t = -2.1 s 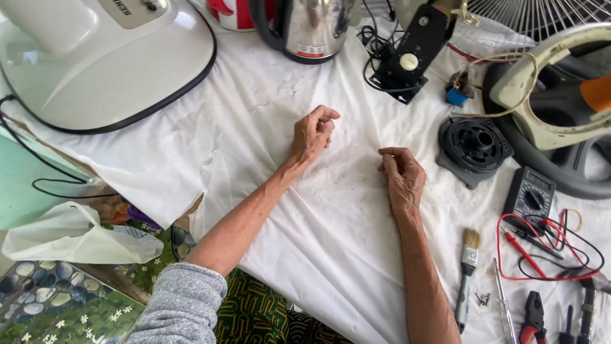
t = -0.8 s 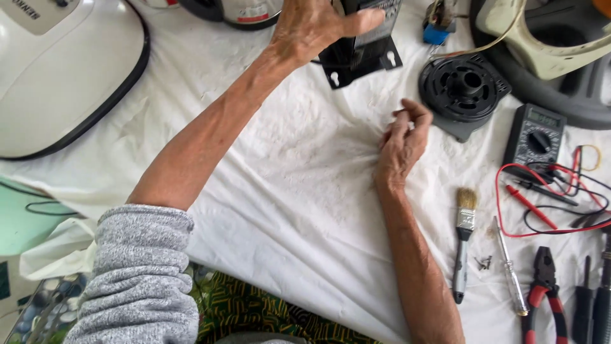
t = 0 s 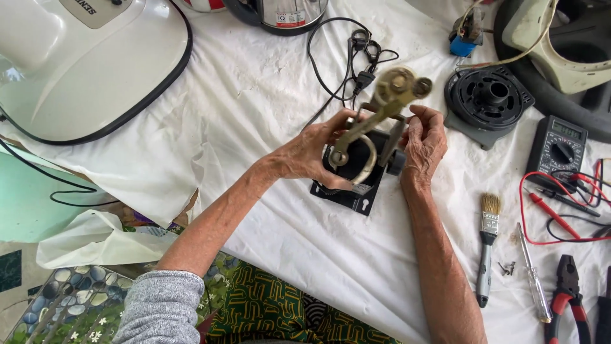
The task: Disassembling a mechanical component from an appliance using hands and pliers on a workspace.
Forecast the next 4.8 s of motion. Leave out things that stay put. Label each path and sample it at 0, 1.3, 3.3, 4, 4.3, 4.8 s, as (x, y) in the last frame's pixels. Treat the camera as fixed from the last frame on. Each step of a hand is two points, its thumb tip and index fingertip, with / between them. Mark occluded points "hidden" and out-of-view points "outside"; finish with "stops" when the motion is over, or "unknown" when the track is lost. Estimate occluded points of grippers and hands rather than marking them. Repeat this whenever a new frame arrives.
black fan mounting bracket assembly: (363, 155) (349, 153) (349, 153) (349, 153) (349, 153) (357, 150)
black power cord: (361, 59) (321, 65) (317, 61) (318, 66) (316, 68) (314, 64)
black knob screw: (396, 162) (383, 158) (383, 158) (383, 158) (383, 158) (391, 153)
left hand: (352, 189)/(366, 120) (310, 93)/(315, 68) (304, 104)/(324, 75) (311, 100)/(327, 74) (317, 97)/(327, 75) (318, 80)/(318, 75)
right hand: (419, 117)/(413, 109) (404, 124)/(402, 113) unknown

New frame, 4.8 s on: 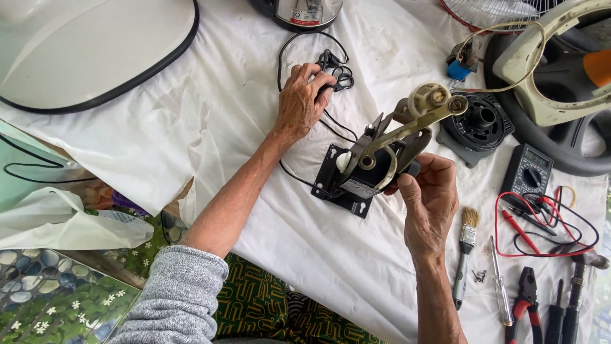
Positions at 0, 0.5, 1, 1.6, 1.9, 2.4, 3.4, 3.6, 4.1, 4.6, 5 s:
black fan mounting bracket assembly: (370, 164) (371, 165) (384, 152) (404, 132) (401, 132) (399, 134) stops
black knob screw: (411, 172) (414, 171) (425, 160) (443, 132) (444, 132) (445, 133) (438, 134) stops
left hand: (330, 88)/(331, 84) (333, 83)/(331, 82) (374, 189)/(385, 120) (386, 161)/(394, 106) (384, 164)/(393, 110) (375, 163)/(391, 112) (374, 164)/(387, 113) stops
right hand: (402, 173)/(415, 157) (406, 177)/(426, 154) (363, 192)/(400, 150) (463, 147)/(467, 126) (446, 136)/(459, 119) (449, 145)/(469, 110) (445, 134)/(442, 125) (425, 154)/(448, 125) (449, 132)/(446, 127) (430, 153)/(452, 124) (423, 155)/(450, 117)

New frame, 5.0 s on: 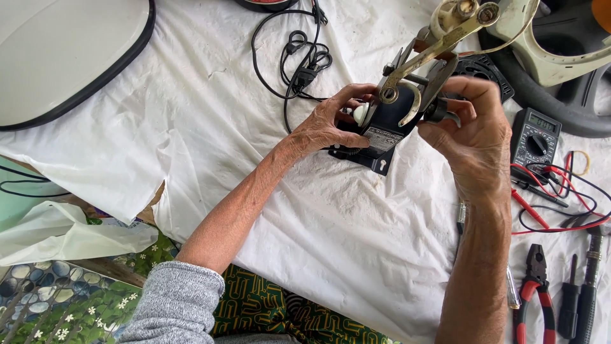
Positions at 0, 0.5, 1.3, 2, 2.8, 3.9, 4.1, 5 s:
black knob screw: (435, 110) (435, 110) (437, 108) (441, 107) (444, 110) (428, 144) (422, 147) (422, 153)
right hand: (418, 135)/(447, 89) (442, 106)/(439, 101) (436, 114)/(440, 103) (431, 118)/(445, 98) (420, 135)/(447, 93) (428, 152)/(424, 138) (422, 157)/(418, 143) (426, 103)/(439, 77)

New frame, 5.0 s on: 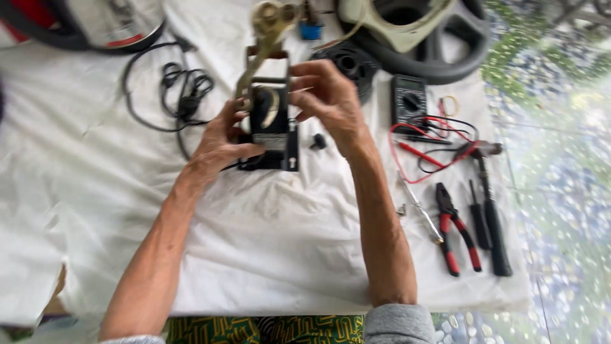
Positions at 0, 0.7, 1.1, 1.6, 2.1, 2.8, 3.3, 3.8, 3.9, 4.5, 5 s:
black fan mounting bracket assembly: (269, 110) (255, 107) (261, 134) (263, 107) (266, 109) (266, 106) (252, 102) (253, 105) (256, 105) (248, 108) (248, 110)
black power cord: (183, 94) (183, 94) (183, 94) (180, 89) (199, 70) stops
left hand: (260, 153)/(256, 104) (257, 155)/(246, 103) (231, 172)/(248, 123) (207, 107)/(206, 104) (178, 96)/(186, 83) (228, 105)/(239, 98) (212, 123)/(225, 86) (261, 144)/(233, 82) (262, 147)/(237, 85) (225, 96)/(224, 92) (220, 93)/(225, 93)
right hand: (292, 98)/(294, 72) (271, 139)/(276, 63) (282, 163)/(265, 106) (248, 129)/(268, 77) (243, 116)/(289, 76) (266, 148)/(243, 63) (238, 121)/(281, 47) (288, 91)/(293, 78) (286, 90)/(291, 84) (284, 89)/(285, 93) (280, 91)/(284, 92)

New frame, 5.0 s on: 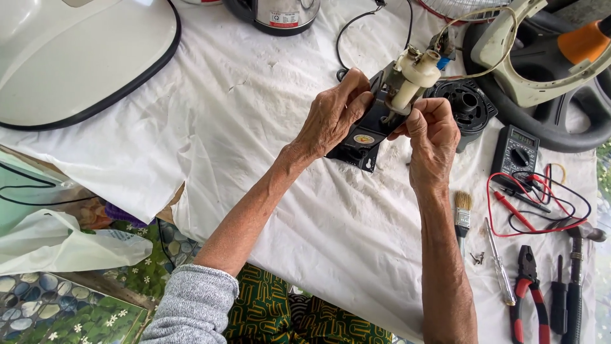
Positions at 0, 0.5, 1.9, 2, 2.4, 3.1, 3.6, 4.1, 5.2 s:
left hand: (373, 92)/(371, 94) (353, 103)/(345, 109) (355, 134)/(364, 85) (356, 137)/(364, 85) (360, 139)/(366, 86) (364, 138)/(367, 88) (372, 150)/(361, 79) (378, 133)/(370, 84) (369, 142)/(365, 94)
right hand: (413, 108)/(412, 110) (400, 119)/(397, 119) (380, 134)/(379, 131) (380, 134)/(377, 133) (380, 136)/(378, 134) (381, 138)/(379, 133) (381, 138)/(379, 130) (384, 132)/(382, 130) (404, 124)/(407, 121)

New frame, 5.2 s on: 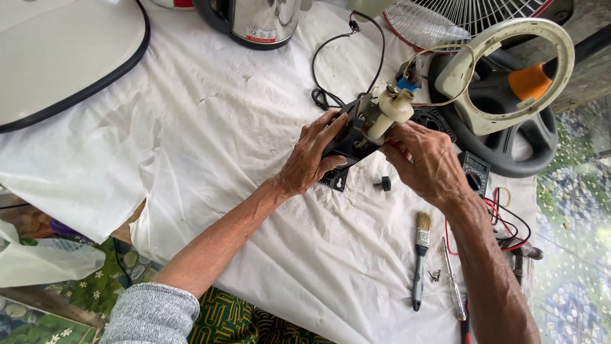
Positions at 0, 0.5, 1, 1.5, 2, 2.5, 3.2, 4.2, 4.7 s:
black fan mounting bracket assembly: (363, 134) (362, 131) (364, 139) (355, 146) (355, 147) (365, 137) (367, 132) (368, 128) (367, 136)
red and black pliers: (466, 327) (466, 327) (466, 327) (491, 293) (505, 296) (426, 216) (429, 163) (421, 161) (423, 165)
left hand: (348, 160)/(345, 114) (351, 157)/(346, 112) (354, 164)/(350, 123) (346, 157)/(341, 121) (349, 160)/(340, 120) (354, 161)/(349, 119) (352, 156)/(349, 114) (350, 150)/(354, 113) (356, 130)/(356, 119)
right hand: (380, 146)/(383, 142) (382, 145)/(390, 143) (475, 237)/(474, 224) (470, 338)/(507, 311) outside/(516, 325) (424, 256)/(417, 235) (431, 222)/(432, 198) (437, 207)/(425, 149) (437, 212)/(424, 154)

